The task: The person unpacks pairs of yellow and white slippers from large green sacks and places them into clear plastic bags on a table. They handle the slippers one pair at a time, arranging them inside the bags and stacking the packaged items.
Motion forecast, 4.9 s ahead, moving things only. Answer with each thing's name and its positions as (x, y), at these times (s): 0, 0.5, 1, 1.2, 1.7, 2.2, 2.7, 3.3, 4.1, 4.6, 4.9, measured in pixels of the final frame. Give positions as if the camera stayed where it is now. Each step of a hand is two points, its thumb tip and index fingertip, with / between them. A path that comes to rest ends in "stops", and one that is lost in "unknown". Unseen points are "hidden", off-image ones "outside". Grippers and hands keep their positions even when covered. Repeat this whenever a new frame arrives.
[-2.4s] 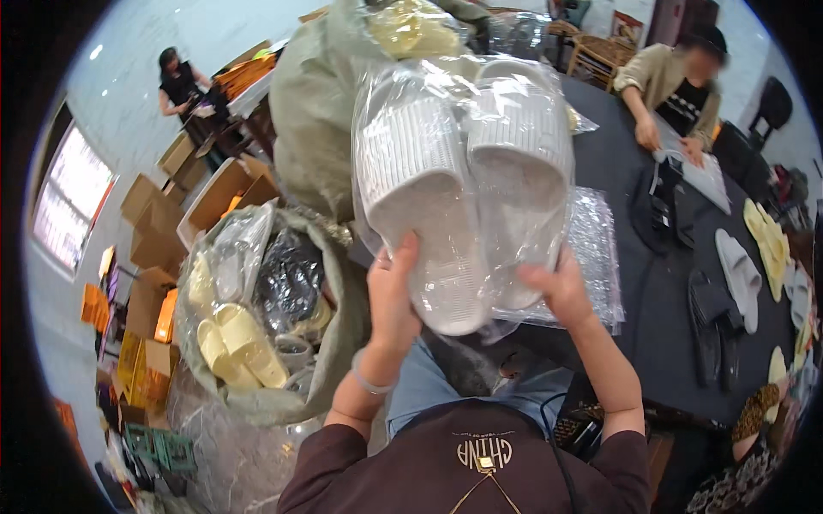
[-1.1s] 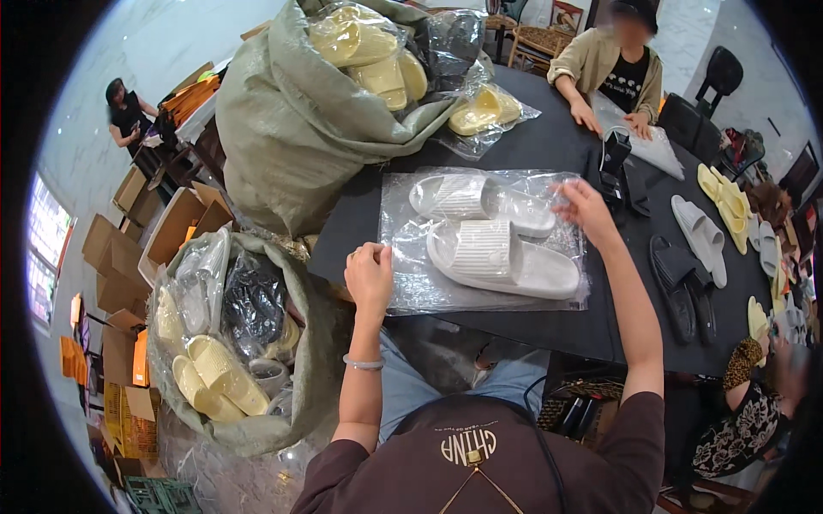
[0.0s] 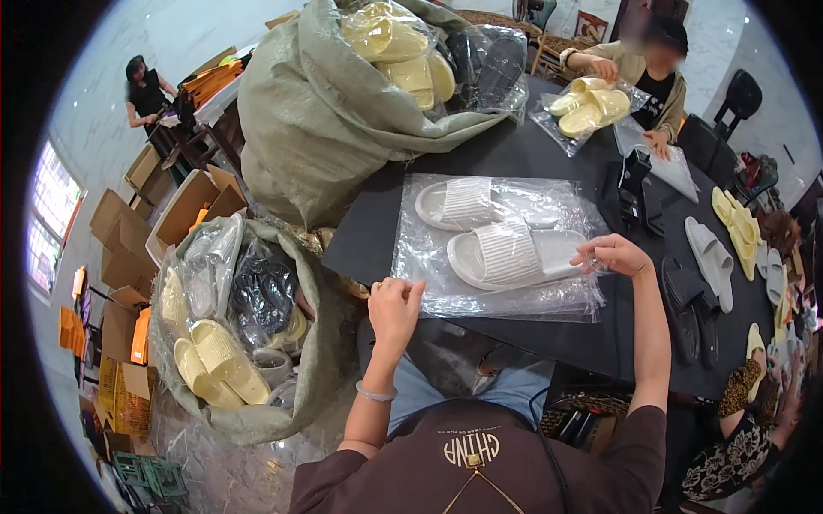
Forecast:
pair of white slippers: (504, 235) (504, 235) (491, 237) (489, 236) (668, 206) (486, 210) (509, 242) (552, 235) (662, 344) (672, 318) (691, 304)
left hand: (417, 285)/(407, 290) (410, 272)/(409, 244) (438, 282)/(423, 250) (441, 280)/(426, 249) (451, 290)/(426, 248) (425, 255)/(421, 229) (438, 261)/(422, 231) (446, 264)/(419, 228) (441, 265)/(418, 229) (437, 266)/(413, 232) (446, 264)/(420, 231)
right hand: (598, 250)/(579, 246) (562, 239)/(551, 228) (501, 240)/(489, 226) (508, 233)/(498, 224) (668, 211)/(667, 196) (500, 209)/(496, 198) (509, 231)/(512, 216) (542, 228)/(557, 207) (665, 346)/(669, 338) (690, 320)/(688, 314) (711, 308)/(714, 304)

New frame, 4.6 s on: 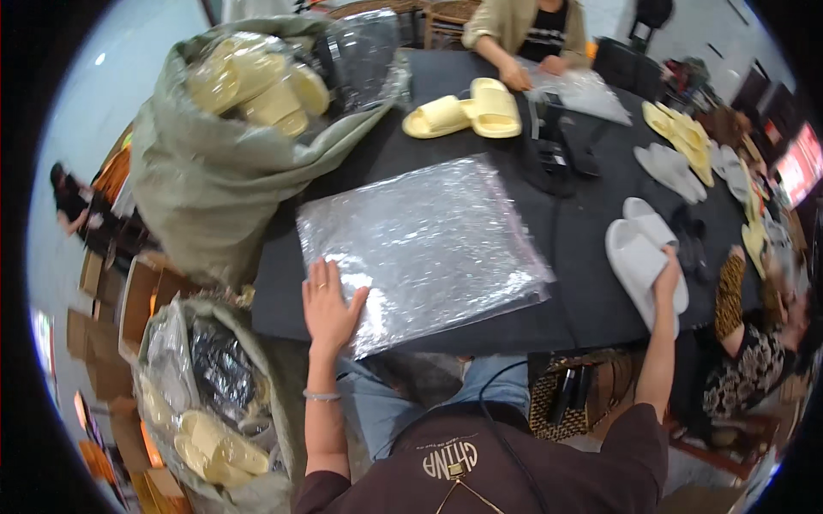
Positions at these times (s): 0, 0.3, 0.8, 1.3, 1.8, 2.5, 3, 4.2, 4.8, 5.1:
pair of white slippers: (646, 261) (664, 233) (666, 255) stops
pair of yellow slippers: (219, 448) (219, 448) (219, 448) (219, 448) (216, 442) (211, 440) (175, 363) (421, 258) (417, 261) (424, 229)
clear plastic bag: (219, 448) (219, 448) (219, 448) (219, 448) (216, 442) (206, 434) (163, 346) (405, 265) (406, 259) (384, 240)
left hand: (366, 289)/(332, 261) (374, 284)/(338, 259) (369, 275)/(332, 249) (250, 454)/(244, 454) (254, 446)/(241, 462) (215, 444)/(210, 442) (183, 385)/(170, 378) (526, 329)/(507, 285) (294, 240)/(287, 244) (296, 260)/(293, 249)
right hand: (667, 255)/(663, 248) (687, 232)/(689, 226) (510, 213)/(498, 193) (423, 278)/(415, 268) (424, 280)/(414, 269) (424, 282)/(412, 271) (422, 287)/(411, 267) (527, 244)/(538, 215) (435, 265)/(437, 234) (450, 211)/(445, 202)

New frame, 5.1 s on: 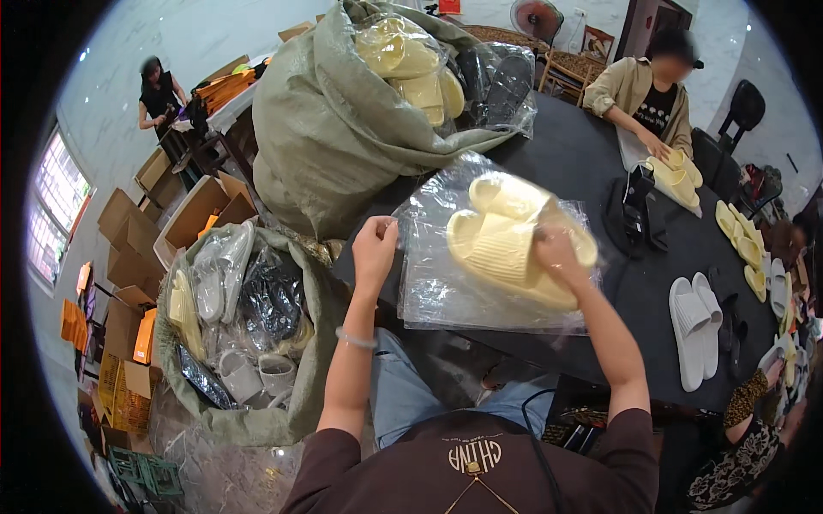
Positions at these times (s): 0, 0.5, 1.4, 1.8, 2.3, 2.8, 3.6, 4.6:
pair of yellow slippers: (519, 240) (584, 225) (495, 227) (483, 262) (551, 246) (482, 235) (543, 260) (681, 337)
clear plastic bag: (486, 238) (493, 250) (489, 286) (497, 265) stops
left hand: (396, 228)/(395, 219) (418, 306)/(419, 287) (444, 274)/(442, 253) (447, 286)/(438, 260) (462, 291)/(434, 255) (469, 295)/(435, 253) (468, 296)/(433, 254) (463, 280)/(431, 262)
right hand: (538, 237)/(535, 228) (591, 225)/(586, 219) (509, 216)/(515, 212) (481, 250)/(489, 248) (553, 232)/(561, 231) (479, 220)/(486, 216) (541, 254)/(549, 246) (695, 341)/(700, 341)

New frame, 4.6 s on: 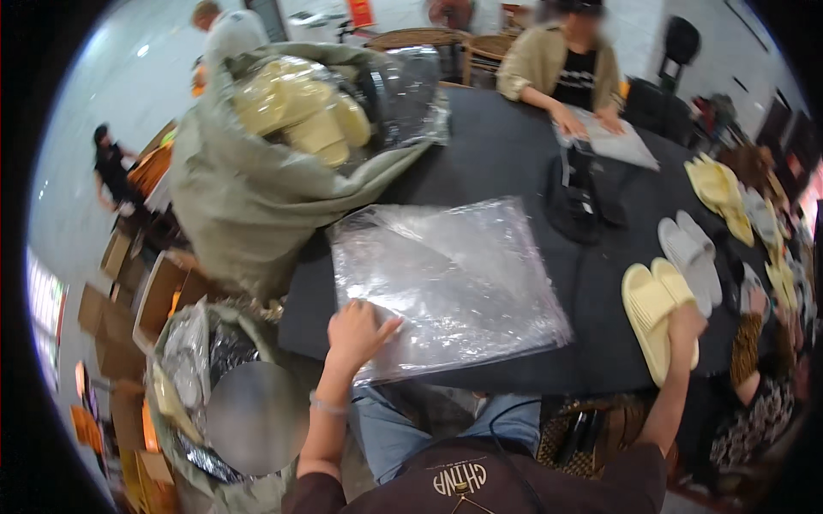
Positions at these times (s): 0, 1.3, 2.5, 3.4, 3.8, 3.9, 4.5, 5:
bagged yellow slippers: (300, 107) (300, 107) (454, 156) (403, 136) stops
bagged light grey slippers: hidden hidden (278, 115) (278, 115) (278, 115) (281, 116) (318, 110) (329, 90)
left hand: (402, 321)/(368, 309) (487, 278)/(486, 250) (488, 279)/(485, 249) (487, 280)/(490, 256) (485, 282)/(490, 258) (483, 283)/(488, 257) (484, 265)/(488, 240) (489, 279)/(488, 249)
right hand: (678, 309)/(683, 308) (318, 158)/(308, 106) (490, 152)/(485, 148) (296, 151)/(285, 126) (305, 142)/(302, 128) (308, 140)/(304, 129) (362, 130)/(346, 111) (369, 82)/(350, 78)

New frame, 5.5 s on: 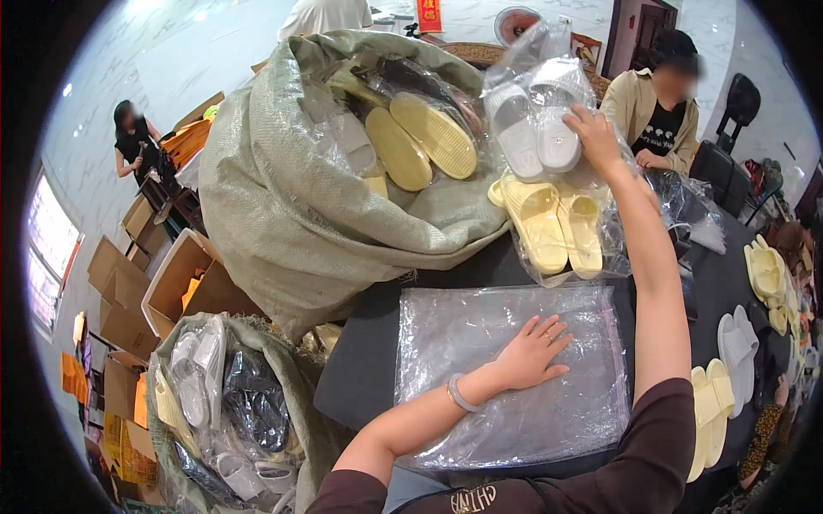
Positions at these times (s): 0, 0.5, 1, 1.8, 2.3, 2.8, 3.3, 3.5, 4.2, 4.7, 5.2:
bagged light grey slippers: (540, 122) (537, 133) (527, 150) (521, 151) stops
bagged white slippers: hidden hidden hidden hidden hidden hidden (439, 169) (473, 181) (460, 249) (460, 249) (424, 169)
bundle of bagged yellow and grey slippers: hidden hidden hidden hidden hidden hidden (433, 82) (480, 98) (469, 111) stops
right hand: (582, 131)/(566, 117) (572, 142)/(559, 132) (556, 162)/(541, 153) (266, 200)/(297, 156) (300, 203)/(350, 170) (328, 189)/(340, 184) (478, 130)/(477, 131) (531, 151)/(530, 151) (520, 200)/(518, 171) (518, 311)/(483, 280) (501, 168)/(496, 142)

